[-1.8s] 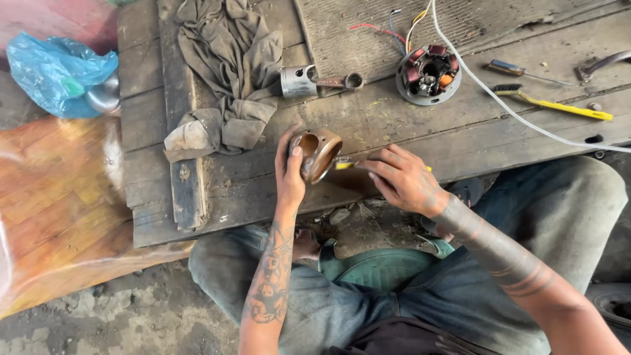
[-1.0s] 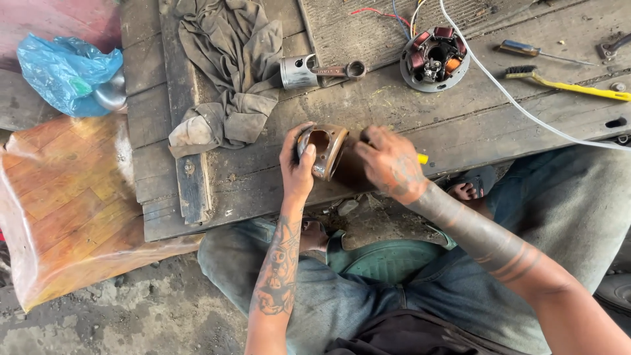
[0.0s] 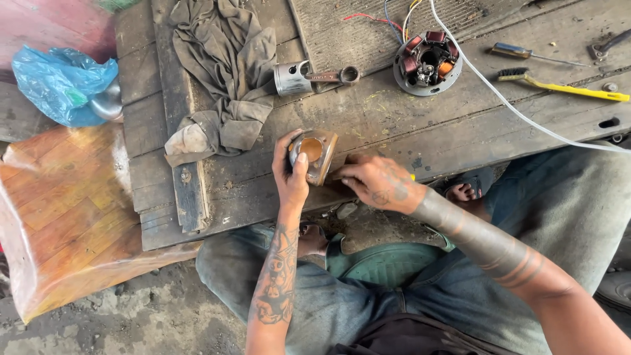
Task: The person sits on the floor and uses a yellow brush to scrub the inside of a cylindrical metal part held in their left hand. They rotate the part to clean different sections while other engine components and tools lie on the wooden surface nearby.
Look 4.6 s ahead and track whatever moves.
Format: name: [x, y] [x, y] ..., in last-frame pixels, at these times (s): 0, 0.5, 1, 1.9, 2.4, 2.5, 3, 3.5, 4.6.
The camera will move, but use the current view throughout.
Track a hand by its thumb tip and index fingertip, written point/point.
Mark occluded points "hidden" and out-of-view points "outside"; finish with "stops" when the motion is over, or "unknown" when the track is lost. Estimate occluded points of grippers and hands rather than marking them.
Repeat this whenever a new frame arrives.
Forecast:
yellow-handled wire brush: [367, 175] [366, 173] [374, 167] [401, 134] [389, 142] [374, 157] [378, 146] [396, 131] [379, 154]
left hand: [303, 152]/[301, 131] [304, 156]/[302, 129] [304, 156]/[301, 124] [339, 178]/[313, 135] [325, 171]/[312, 136] [322, 168]/[312, 138] [318, 139]/[310, 121] [341, 178]/[299, 124] [341, 178]/[317, 131]
right hand: [346, 178]/[340, 180] [354, 177]/[343, 172] [365, 166]/[355, 162] [384, 145]/[382, 146] [378, 151]/[376, 153] [361, 164]/[363, 171] [367, 154]/[365, 156] [382, 140]/[384, 138] [364, 162]/[362, 162]

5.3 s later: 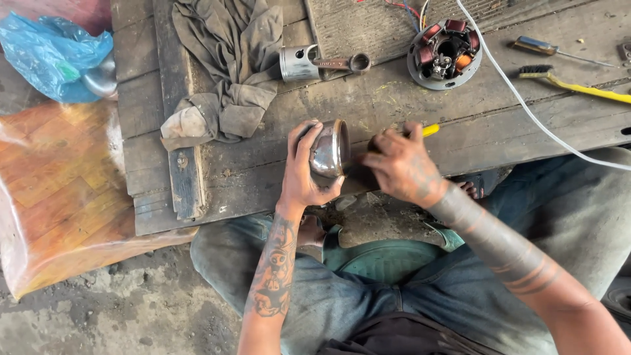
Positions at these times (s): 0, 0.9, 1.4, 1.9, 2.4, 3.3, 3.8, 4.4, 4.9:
yellow-handled wire brush: [387, 149] [400, 134] [398, 135] [395, 134] [399, 133] [382, 154] [385, 151] [413, 134] [402, 133]
left hand: [345, 178]/[323, 124] [345, 173]/[323, 123] [342, 174]/[320, 127] [332, 168]/[319, 123] [321, 160]/[317, 124] [336, 165]/[318, 122] [342, 170]/[320, 118] [349, 171]/[323, 113] [336, 165]/[326, 114]
right hand: [376, 164]/[368, 164] [388, 143]/[378, 146] [386, 144]/[378, 149] [380, 143]/[372, 149] [380, 142]/[374, 147] [363, 167]/[363, 176] [365, 164]/[360, 169] [389, 153]/[389, 152] [382, 154]/[385, 151]

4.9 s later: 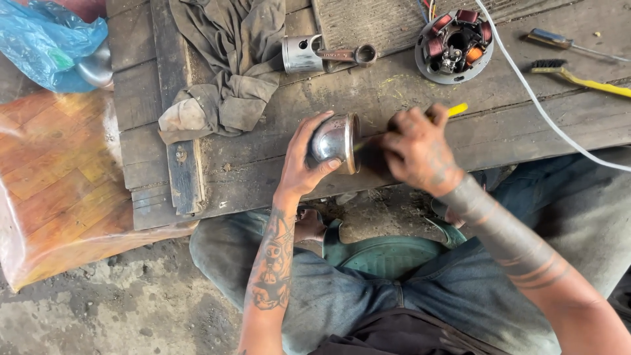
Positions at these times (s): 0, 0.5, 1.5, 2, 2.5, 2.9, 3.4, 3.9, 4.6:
chrome cup-shaped metal housing: [335, 142] [331, 144] [334, 149] [339, 149] [343, 150] [343, 148] [342, 149] [343, 148] [350, 148]
yellow-handled wire brush: [408, 128] [412, 123] [399, 142] [394, 143] [396, 140] [416, 119] [415, 116] [409, 127] [415, 130]
left hand: [341, 162]/[330, 108] [334, 153]/[329, 108] [351, 176]/[332, 119] [359, 179]/[339, 126] [360, 178]/[348, 139] [361, 175]/[350, 139] [357, 175]/[342, 131] [358, 173]/[345, 127] [366, 172]/[354, 127]
right hand: [387, 149]/[390, 146] [391, 141]/[391, 142] [378, 156]/[375, 158] [377, 160]/[377, 163] [377, 153]/[372, 161] [390, 135]/[386, 140] [396, 133]/[387, 137] [387, 153]/[386, 136] [398, 150]/[393, 144]

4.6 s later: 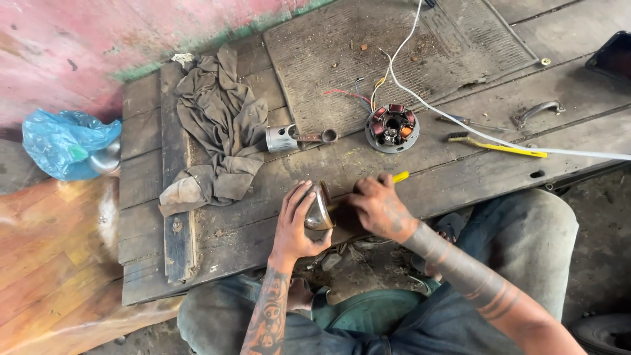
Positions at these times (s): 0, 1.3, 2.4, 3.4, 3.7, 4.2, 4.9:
yellow-handled wire brush: [367, 191] [360, 204] [357, 202] [353, 201] [355, 200] [360, 195] [366, 183]
left hand: [332, 227]/[316, 191] [326, 233]/[310, 199] [325, 233]/[308, 196] [324, 233]/[308, 197] [326, 232]/[310, 197] [326, 235]/[311, 199] [317, 228]/[302, 189]
right hand: [357, 208]/[352, 204] [351, 216]/[346, 215] [347, 220]/[342, 220] [347, 218]/[339, 219] [347, 217]/[339, 211] [349, 207]/[343, 208] [353, 193]/[349, 196]

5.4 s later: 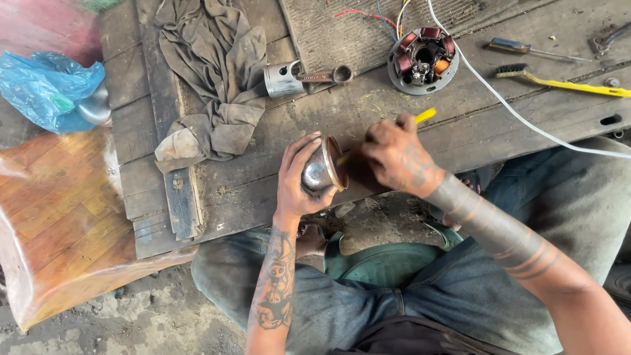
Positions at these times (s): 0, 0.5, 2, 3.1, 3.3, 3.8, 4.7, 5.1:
chrome cup-shaped metal housing: [324, 165] [323, 166] [323, 159] [337, 174] [334, 173] [328, 171] [330, 174] [325, 177]
yellow-handled wire brush: [385, 138] [379, 150] [422, 121] [379, 208] [373, 210] [357, 209] stops
left hand: [338, 189]/[320, 139] [340, 189]/[321, 141] [347, 190]/[334, 159] [342, 184]/[328, 149] [330, 187]/[327, 147] [321, 176]/[321, 147] [331, 192]/[316, 141] [332, 200]/[320, 152]
right hand: [372, 158]/[367, 155] [365, 168]/[362, 171] [412, 124]/[417, 115] [383, 222]/[368, 196] [378, 223]/[362, 197] [360, 218]/[348, 193] [360, 223]/[341, 196] [360, 223]/[343, 194]

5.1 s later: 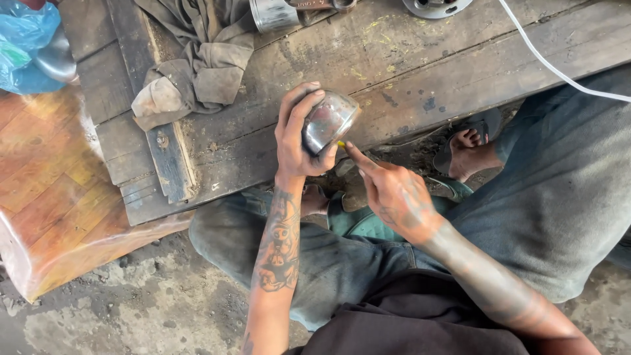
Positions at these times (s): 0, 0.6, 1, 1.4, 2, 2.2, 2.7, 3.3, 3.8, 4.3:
chrome cup-shaped metal housing: [328, 120] [317, 116] [321, 121] [323, 128] [319, 125] [315, 121] [312, 117] [319, 120] [318, 111] [304, 110]
yellow-handled wire brush: [361, 161] [351, 156] [350, 160] [365, 167] [378, 168] [354, 150] [365, 154] [362, 155] [356, 144] [356, 150]
left hand: [339, 147]/[322, 91] [323, 141]/[308, 88] [323, 145]/[309, 94] [329, 155]/[320, 100] [340, 147]/[328, 97] [332, 141]/[326, 95] [324, 128]/[320, 92] [328, 134]/[324, 95] [331, 124]/[326, 87] [315, 119]/[307, 83]
right hand: [369, 174]/[349, 143] [356, 171]/[338, 142] [359, 177]/[341, 149] [376, 183]/[350, 156] [392, 183]/[364, 157] [368, 163]/[339, 141] [387, 176]/[351, 146] [375, 171]/[345, 144] [366, 158]/[338, 129] [371, 165]/[343, 137]

